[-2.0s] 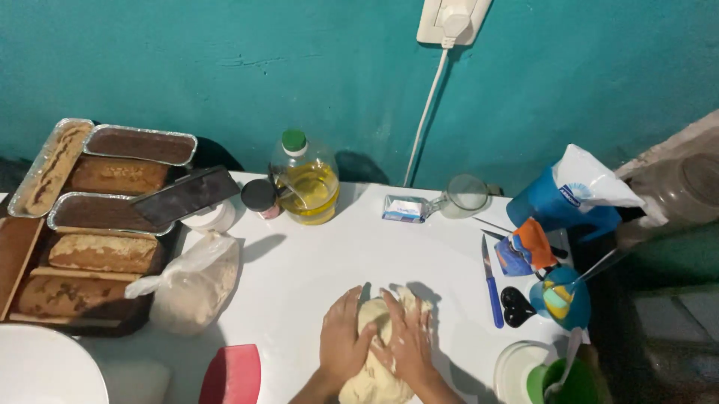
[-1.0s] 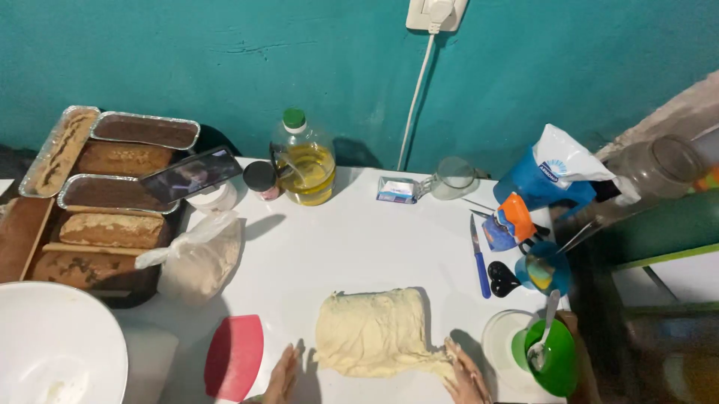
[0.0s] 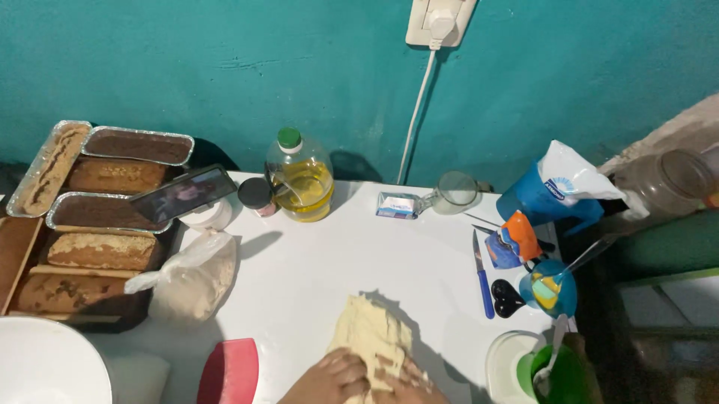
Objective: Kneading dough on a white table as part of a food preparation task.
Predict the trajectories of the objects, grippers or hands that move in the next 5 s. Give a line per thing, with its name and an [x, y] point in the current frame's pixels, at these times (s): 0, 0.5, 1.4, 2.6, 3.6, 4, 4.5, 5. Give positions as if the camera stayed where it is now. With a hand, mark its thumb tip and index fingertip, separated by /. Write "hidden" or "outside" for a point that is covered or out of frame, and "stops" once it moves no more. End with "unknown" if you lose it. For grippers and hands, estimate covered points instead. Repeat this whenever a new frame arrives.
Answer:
pale yellow dough: [371, 343] [377, 365] [370, 403] [365, 391] [351, 377] stops
left hand: [356, 397]/[363, 383] outside/[339, 375] outside [319, 400]/[314, 397] outside/[405, 377] outside/[406, 392] [366, 357]/[405, 344] [326, 363]/[361, 340]

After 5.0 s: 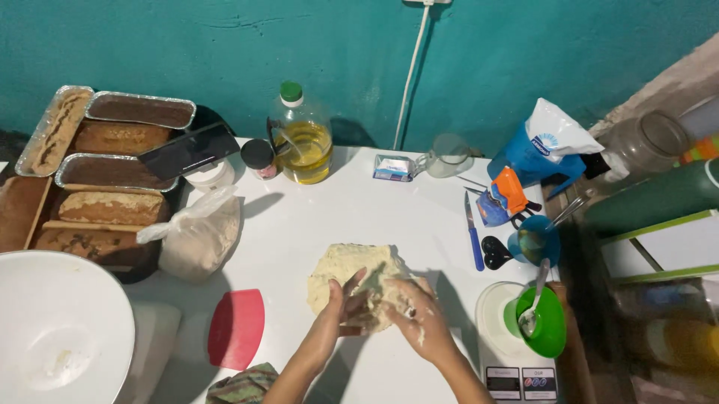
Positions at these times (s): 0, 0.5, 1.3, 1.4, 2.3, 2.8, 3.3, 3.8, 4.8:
pale yellow dough: [357, 283] [371, 281] [366, 284] [365, 281] [365, 317] [372, 299] [374, 286] [362, 302] [368, 274]
left hand: [330, 279]/[360, 270] [339, 269]/[336, 248] [313, 263]/[316, 252] [309, 244]/[317, 242] [361, 334]/[342, 256] [369, 321]/[371, 301] [394, 331]/[373, 299] [364, 342]/[355, 310] [363, 335]/[359, 294]
right hand: [384, 308]/[390, 280] [395, 249]/[391, 237] [418, 285]/[418, 260] [416, 261]/[415, 248] [371, 336]/[386, 270] [373, 311]/[384, 287] [382, 339]/[387, 292] unknown

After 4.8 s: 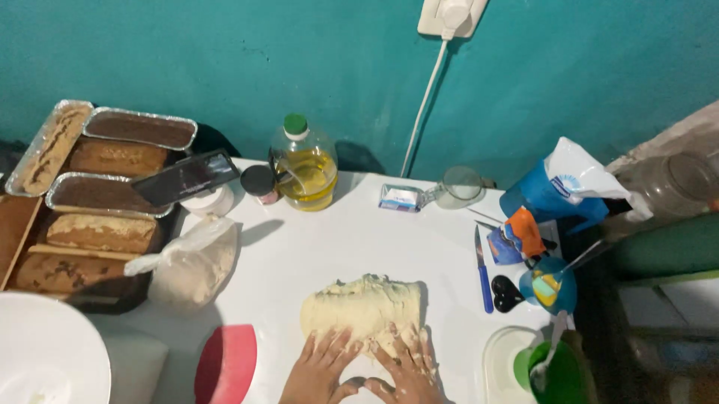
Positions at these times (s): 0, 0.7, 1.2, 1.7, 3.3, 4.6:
pale yellow dough: [364, 314] [361, 319] [373, 307] [359, 343] hidden [370, 339]
left hand: [357, 382]/[354, 336] [284, 289]/[329, 301] [340, 281]/[364, 284] [328, 389]/[333, 373] unknown
right hand: [370, 375]/[376, 339] [429, 278]/[388, 298] [392, 309]/[388, 289] [380, 392]/[370, 372] [432, 329]/[436, 322] [379, 345]/[387, 311]

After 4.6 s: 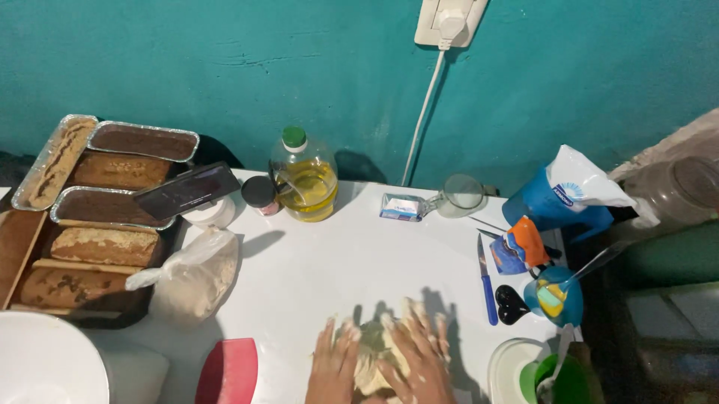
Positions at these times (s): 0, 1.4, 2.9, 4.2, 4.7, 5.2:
pale yellow dough: [375, 357] [361, 346] [366, 370] [372, 351] [368, 326] [364, 371]
left hand: [374, 379]/[353, 330] [261, 361]/[289, 354] [276, 353]/[314, 350] [386, 360]/[374, 316] [381, 321]/[366, 288] outside/[262, 393]
right hand: [385, 363]/[393, 327] [461, 362]/[432, 360] [441, 370]/[407, 377] [378, 347]/[389, 316] [369, 327]/[374, 312] unknown

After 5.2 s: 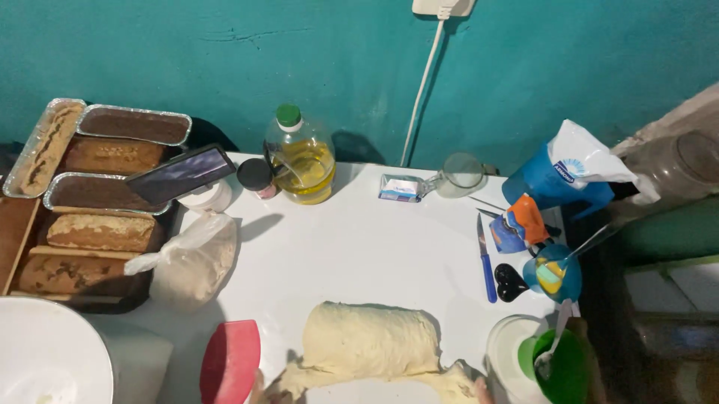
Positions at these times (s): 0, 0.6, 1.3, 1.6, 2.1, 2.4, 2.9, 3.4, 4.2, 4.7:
pale yellow dough: [371, 343] [372, 298] [377, 348] [380, 350] [375, 285] [373, 331] [372, 356] [389, 306] [379, 339] [378, 345]
left hand: [256, 379]/[269, 365] [328, 246]/[367, 257] outside [272, 346]/[295, 346] [360, 262]/[365, 263] [343, 377]/[341, 344] [256, 355]/[291, 357] [394, 266]/[381, 258] [375, 339]/[367, 314] [370, 329]/[352, 307]

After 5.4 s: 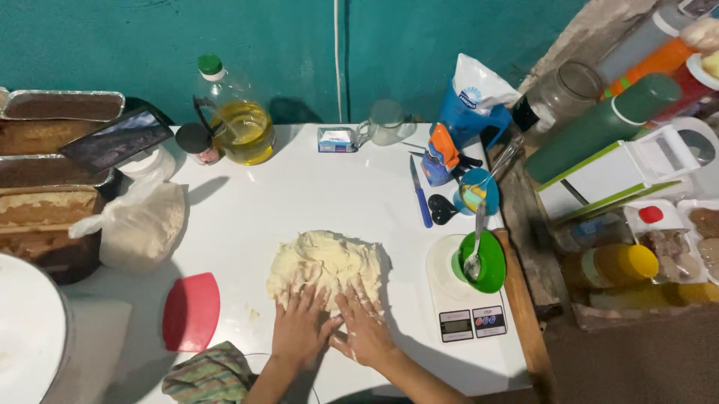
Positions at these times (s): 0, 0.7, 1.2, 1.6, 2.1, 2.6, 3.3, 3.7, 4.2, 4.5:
pale yellow dough: [327, 272] [314, 243] [322, 245] [313, 255] [318, 247] [310, 242] [303, 237] [315, 245] [327, 244] [327, 244]
left hand: [337, 319]/[324, 285] [330, 259]/[299, 272] [292, 196]/[287, 214] [284, 324]/[281, 303] [249, 226]/[286, 237] [294, 232]/[305, 239] [280, 308]/[268, 236] [271, 241]/[291, 229] [226, 257]/[259, 231] [272, 264]/[294, 255]
right hand: [331, 333]/[339, 292] [332, 273]/[331, 251] [322, 212]/[340, 208] [346, 333]/[352, 303] [381, 221]/[356, 241] [323, 247]/[327, 231] [335, 279]/[346, 233] [326, 257]/[332, 235] [283, 300]/[280, 267] [302, 269]/[291, 252]

